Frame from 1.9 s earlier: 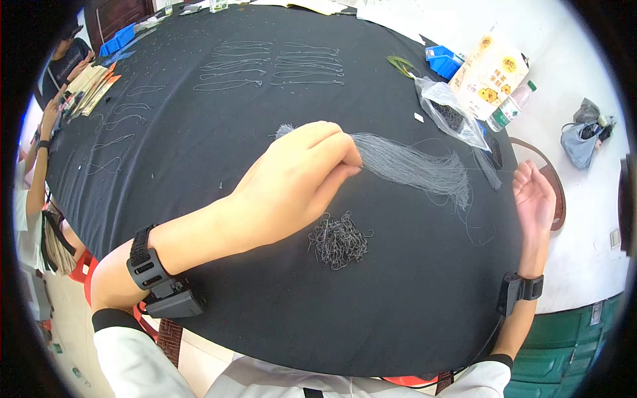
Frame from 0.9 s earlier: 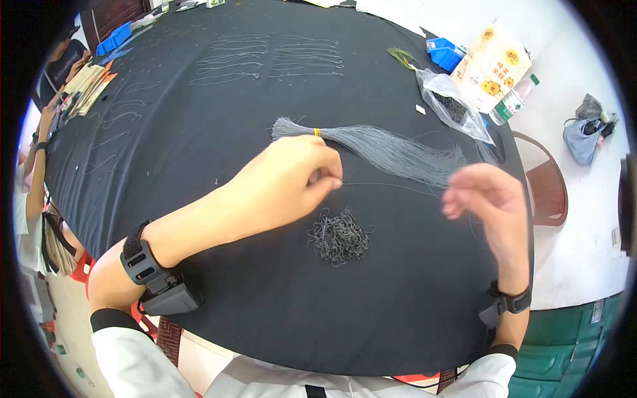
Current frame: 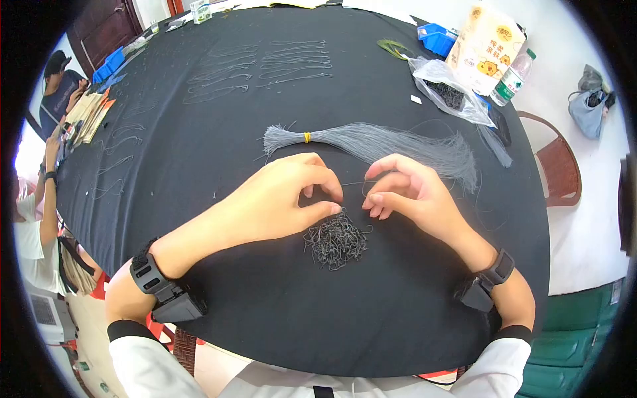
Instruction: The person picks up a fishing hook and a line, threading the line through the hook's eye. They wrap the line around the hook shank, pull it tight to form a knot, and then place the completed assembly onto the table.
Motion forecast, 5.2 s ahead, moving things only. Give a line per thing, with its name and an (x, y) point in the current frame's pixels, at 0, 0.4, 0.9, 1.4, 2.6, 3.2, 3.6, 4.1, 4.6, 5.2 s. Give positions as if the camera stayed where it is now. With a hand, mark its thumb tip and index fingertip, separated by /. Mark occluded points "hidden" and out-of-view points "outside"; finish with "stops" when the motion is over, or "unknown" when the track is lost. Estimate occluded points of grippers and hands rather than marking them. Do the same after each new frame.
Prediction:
thin gray fishing line: (358, 183) (357, 187) (364, 189) stops
small dark fishing hook: hidden (346, 212) (364, 211) (364, 209) (361, 198) (363, 204) (365, 210) stops
left hand: (333, 211)/(334, 198) (339, 209)/(336, 202) (346, 209)/(352, 203) (347, 208)/(356, 202) (346, 201)/(352, 191) (349, 206)/(355, 199) (352, 213)/(358, 204) (349, 212)/(360, 203) (346, 212)/(359, 204) (346, 219)/(356, 211)
right hand: (375, 195)/(369, 176) (375, 193)/(368, 184) (374, 203)/(366, 201) (373, 209)/(365, 210) (378, 195)/(381, 195) (372, 206)/(373, 207) (373, 210)/(370, 213) (372, 213)/(371, 214) (371, 214)/(369, 218) (371, 217)/(370, 222)

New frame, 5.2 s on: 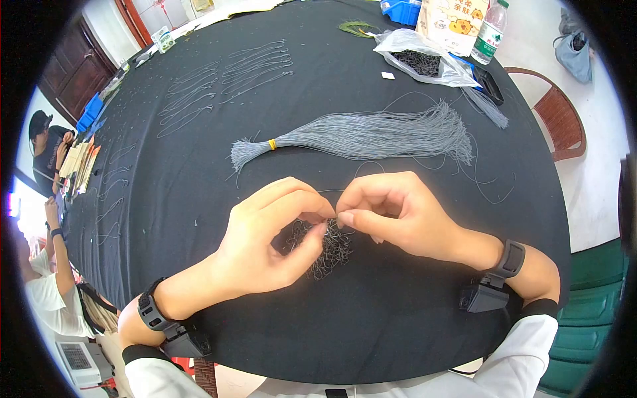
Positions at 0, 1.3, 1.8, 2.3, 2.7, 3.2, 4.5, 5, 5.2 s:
thin gray fishing line: (332, 191) (326, 197) (360, 202) (359, 208) (361, 211) (353, 211) (329, 210) (330, 218) (331, 219)
small dark fishing hook: (334, 218) (317, 194) (318, 192) (317, 194) (318, 194) (323, 196) (317, 187) stops
left hand: (317, 225)/(324, 216) (300, 202)/(300, 192) (299, 201)/(301, 190) (301, 202)/(305, 192) (303, 202)/(304, 194) (305, 202)/(308, 197) (297, 184)/(306, 183) (305, 194)/(312, 191) (305, 193)/(312, 190)
right hand: (343, 219)/(346, 224) (298, 187)/(295, 174) (315, 184)/(311, 175) (333, 187)/(323, 178) (340, 193)/(334, 182) (347, 196)/(346, 184) (348, 189)/(340, 175) stops

